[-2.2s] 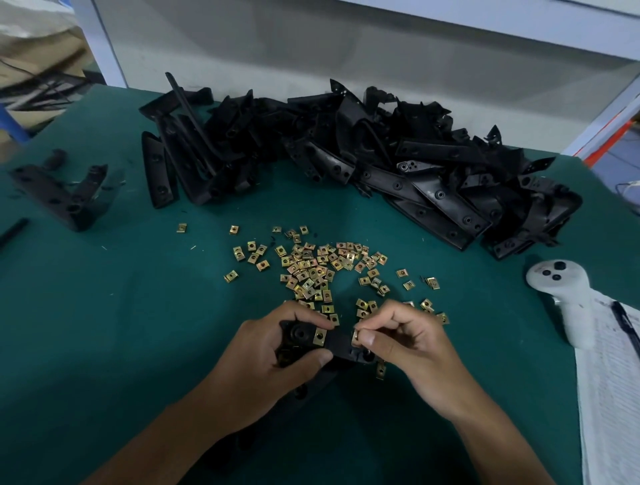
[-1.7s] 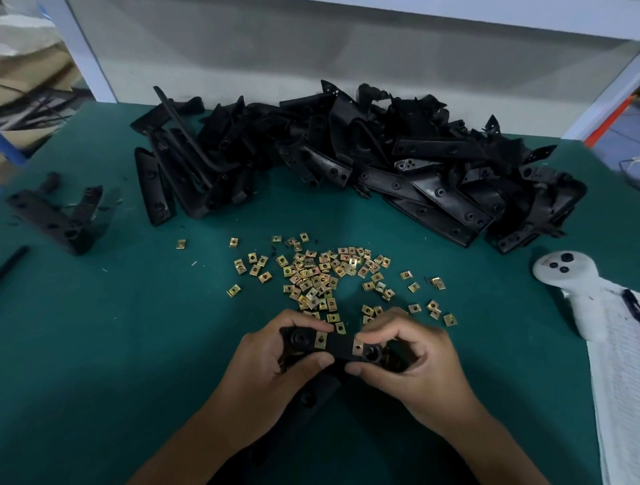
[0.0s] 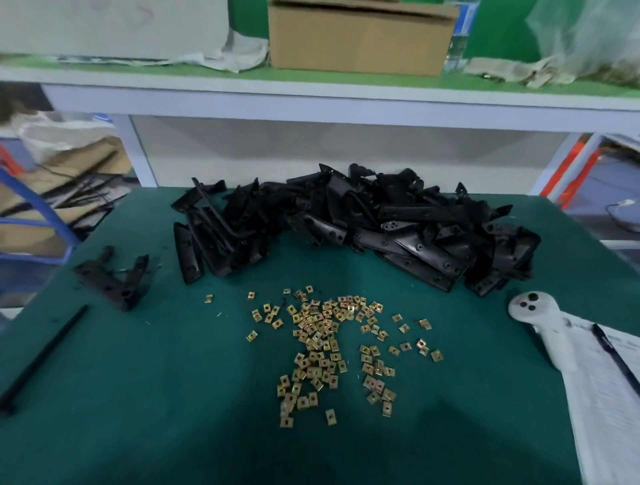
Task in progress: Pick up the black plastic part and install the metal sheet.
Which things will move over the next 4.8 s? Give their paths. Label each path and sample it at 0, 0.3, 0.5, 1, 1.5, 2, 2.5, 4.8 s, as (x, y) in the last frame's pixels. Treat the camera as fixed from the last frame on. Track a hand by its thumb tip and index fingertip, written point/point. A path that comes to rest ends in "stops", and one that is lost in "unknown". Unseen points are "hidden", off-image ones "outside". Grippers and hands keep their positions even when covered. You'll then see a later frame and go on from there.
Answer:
brass metal clip: hidden hidden (366, 320) (339, 324) (347, 337) (352, 349) (348, 354) hidden

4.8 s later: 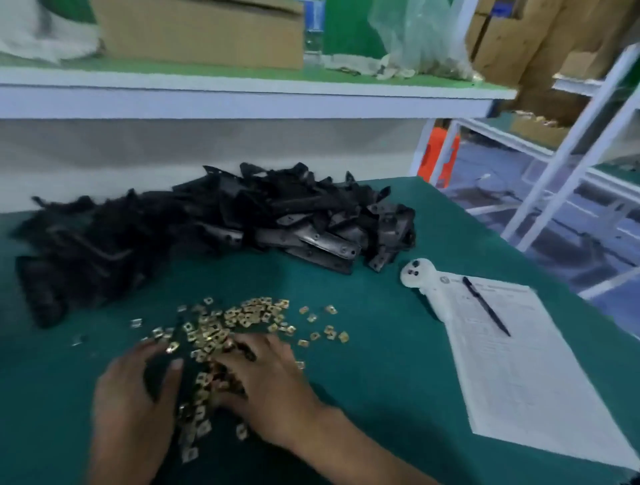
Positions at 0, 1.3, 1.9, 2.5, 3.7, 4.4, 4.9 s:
black plastic bracket: hidden (143, 414) (178, 418) (197, 412) (213, 448) (216, 448) (205, 439)
brass metal clip: hidden (270, 319) (262, 331) (252, 340) (226, 373) (224, 377) (210, 381)
left hand: (183, 358)/(168, 350) (149, 350)/(158, 336) (198, 366)/(213, 351) (221, 391)/(185, 365) (241, 407)/(219, 382) (240, 405)/(220, 365) (225, 390)/(214, 366)
right hand: (217, 392)/(217, 348) (269, 323)/(261, 319) (259, 335)/(257, 332) (250, 345)/(241, 329) (229, 369)/(224, 365) (226, 372)/(223, 376) (277, 364)/(265, 332)

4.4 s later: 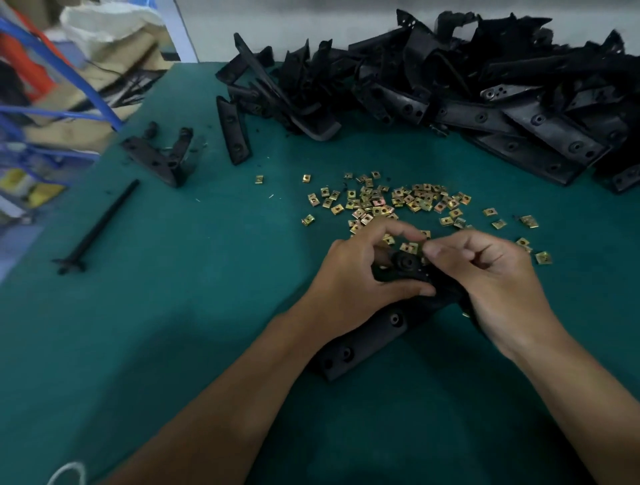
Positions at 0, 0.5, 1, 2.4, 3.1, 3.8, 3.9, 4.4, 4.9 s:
black plastic bracket: (397, 318) (393, 304) (397, 294) (398, 294) (400, 303) (399, 306) (398, 305) (397, 302) (392, 290)
brass metal clip: (425, 252) (408, 251) (402, 243) (401, 241) (409, 251) (412, 253) (411, 252) (410, 250) (399, 234)
brass metal clip: hidden (478, 244) (454, 226) (468, 214) (470, 216) (444, 243) (444, 242) (448, 253) (440, 240)
left hand: (429, 289)/(419, 238) (423, 265)/(416, 237) (419, 256)/(407, 230) (416, 257)/(407, 231) (423, 267)/(416, 238) (426, 270)/(418, 239) (425, 269)/(418, 239) (424, 265)/(415, 233) (417, 251)/(394, 223)
right hand: (429, 247)/(422, 251) (472, 266)/(479, 221) (463, 231)/(454, 201) (471, 221)/(455, 201) (477, 224)/(468, 224) (447, 240)/(441, 235) (447, 240)/(441, 235) (451, 237)/(439, 238) (434, 257)/(436, 227)

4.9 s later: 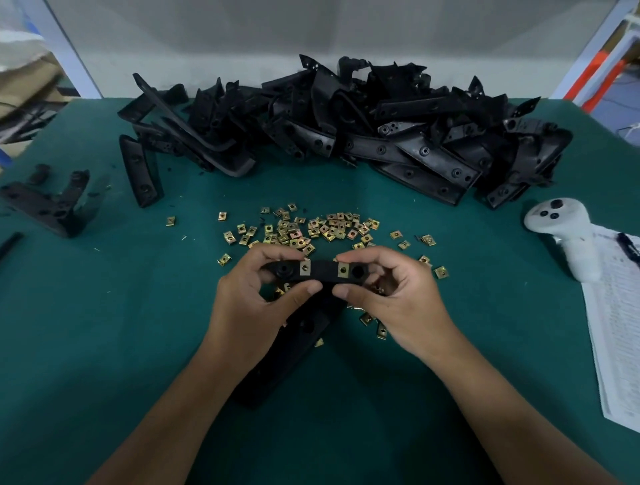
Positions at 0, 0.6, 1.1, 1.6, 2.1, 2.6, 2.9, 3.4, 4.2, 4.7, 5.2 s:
black plastic bracket: (303, 325) outside outside hidden hidden hidden hidden hidden hidden hidden hidden
black plastic bracket: (221, 166) (221, 166) (221, 166) (221, 166) (205, 148) (157, 173) (221, 309) (287, 319) (325, 350) (330, 364) (329, 368)
brass metal clip: (305, 268) outside hidden hidden hidden hidden hidden hidden hidden hidden hidden
brass metal clip: (343, 270) outside hidden hidden hidden hidden hidden hidden hidden hidden hidden
brass metal clip: hidden hidden hidden hidden hidden (381, 234) (381, 244) (375, 235) (362, 256) (352, 270) (346, 293)
left hand: (323, 283)/(300, 257) outside outside (280, 260)/(286, 262) (263, 164)/(238, 139) (75, 139)/(110, 123) (231, 241)/(241, 218) (319, 302)/(327, 259) (347, 312)/(347, 329) (348, 321)/(334, 315) (350, 327)/(344, 271)
right hand: (338, 287)/(339, 257) outside unknown

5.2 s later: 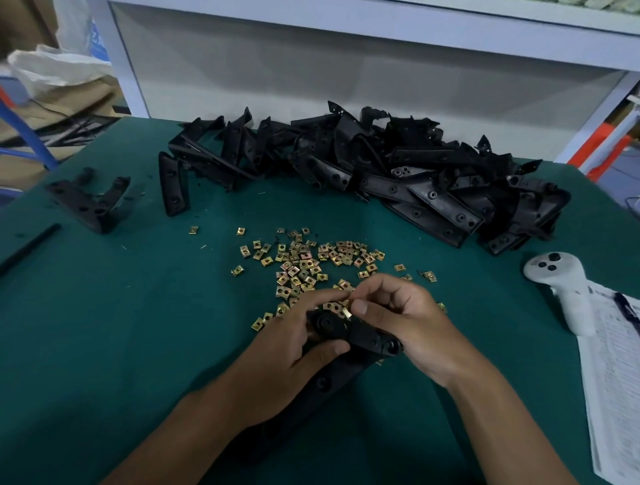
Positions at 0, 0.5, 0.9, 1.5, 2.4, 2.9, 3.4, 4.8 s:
black plastic bracket: (324, 381) (326, 387) (325, 388) (327, 353) (328, 351) (329, 352) (324, 345) hidden
brass metal clip: (348, 311) (353, 324) (349, 325) (331, 305) (325, 300) (330, 304) (320, 293) outside
brass metal clip: hidden hidden hidden (389, 287) (378, 271) (361, 291) (354, 297) hidden
left hand: (349, 343)/(348, 292) (353, 350)/(354, 299) (351, 344)/(356, 299) (330, 318)/(335, 295) (329, 315)/(322, 286) (330, 318)/(332, 292) (321, 305)/(322, 282) outside
right hand: (352, 304)/(350, 298) (356, 318)/(355, 317) (350, 321)/(350, 322) (384, 301)/(383, 264) (383, 275)/(379, 267) (362, 284)/(355, 282) (345, 315)/(346, 287) unknown

